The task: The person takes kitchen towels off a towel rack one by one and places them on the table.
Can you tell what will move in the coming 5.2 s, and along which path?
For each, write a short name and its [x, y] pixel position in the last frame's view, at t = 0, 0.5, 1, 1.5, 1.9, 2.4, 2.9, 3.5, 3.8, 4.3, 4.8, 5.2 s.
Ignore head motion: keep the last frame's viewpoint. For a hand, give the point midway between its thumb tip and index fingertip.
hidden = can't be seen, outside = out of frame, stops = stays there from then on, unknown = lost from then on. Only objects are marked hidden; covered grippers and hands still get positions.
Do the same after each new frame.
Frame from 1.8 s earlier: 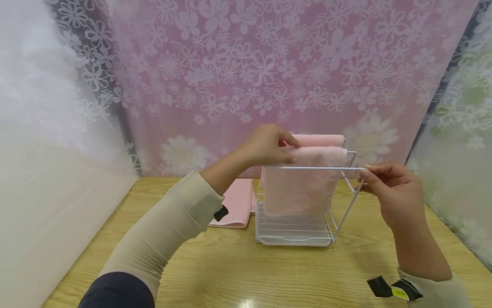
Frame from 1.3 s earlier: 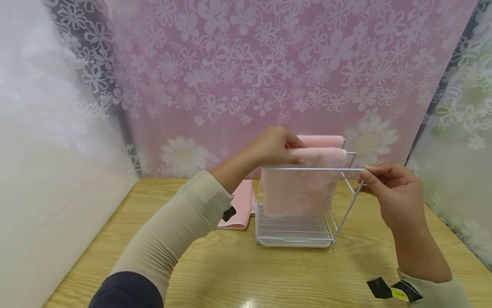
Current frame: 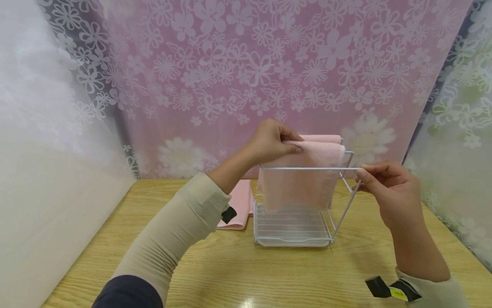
pink kitchen towel: [301, 175] [301, 172] [303, 172] [302, 172] [303, 171] [303, 170] [298, 166] [294, 161] [289, 159] [282, 156] [277, 152] [271, 150]
left hand: [307, 147] [307, 143] [306, 148] [305, 151] [305, 153] [302, 153] [293, 147] [280, 144] [273, 142] [261, 138] [255, 136] [248, 136]

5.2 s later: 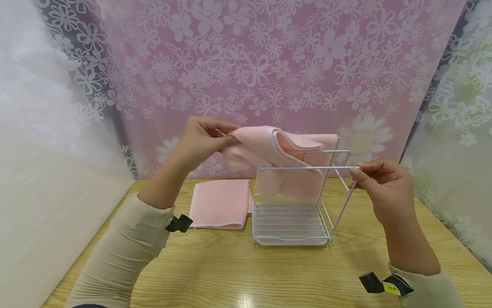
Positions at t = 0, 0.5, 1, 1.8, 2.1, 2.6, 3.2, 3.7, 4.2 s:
pink kitchen towel: [268, 149] [258, 145] [253, 145] [238, 140] [231, 141] [215, 140] [198, 162] [191, 168] [181, 174]
left hand: [245, 136] [234, 131] [223, 131] [206, 127] [200, 126] [186, 122] [185, 135] [182, 142] [174, 149]

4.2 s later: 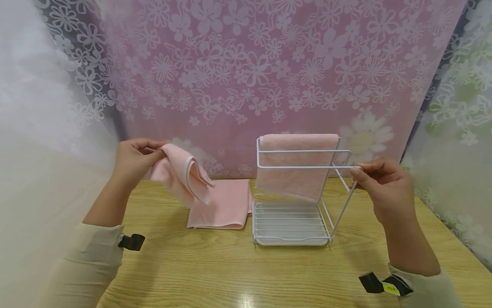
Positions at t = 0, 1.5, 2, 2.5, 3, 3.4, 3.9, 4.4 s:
pink kitchen towel: [181, 175] [149, 198] [143, 209] [143, 217] [150, 210] [154, 206] [158, 203] [163, 201]
left hand: [174, 149] [149, 171] [148, 181] [150, 188] [154, 180] [159, 177] [163, 175] [166, 176]

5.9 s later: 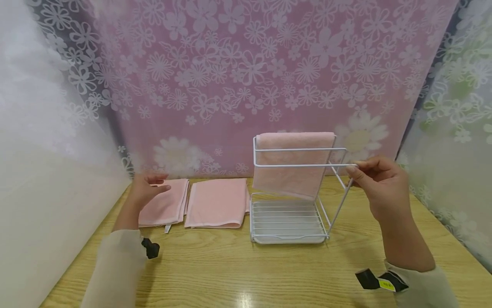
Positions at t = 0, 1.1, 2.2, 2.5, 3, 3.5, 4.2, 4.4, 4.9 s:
left hand: [175, 181] [183, 186] [195, 186] [199, 186] [210, 185] [217, 186] [230, 180] [235, 177] [242, 170]

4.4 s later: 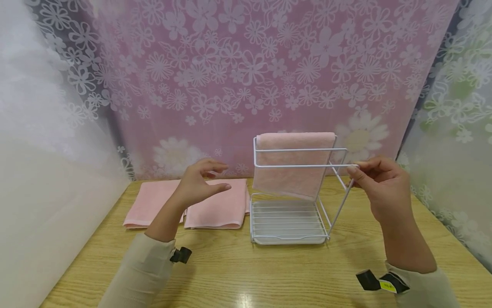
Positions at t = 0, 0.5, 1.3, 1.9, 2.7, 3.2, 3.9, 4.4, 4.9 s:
left hand: [235, 177] [243, 170] [250, 154] [258, 141] [277, 135] [289, 135] [298, 138] stops

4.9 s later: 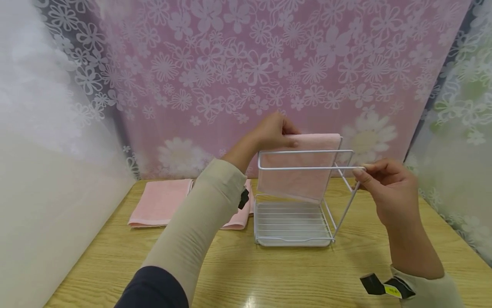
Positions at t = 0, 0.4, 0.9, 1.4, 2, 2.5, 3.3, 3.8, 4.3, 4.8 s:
pink kitchen towel: [298, 167] [296, 166] [298, 160] [301, 159] [301, 159] [300, 155] [301, 154] [301, 152] [295, 149] [289, 146]
left hand: [305, 141] [304, 139] [306, 131] [307, 132] [306, 136] [303, 137] [301, 143] [298, 143] [286, 140] [275, 138]

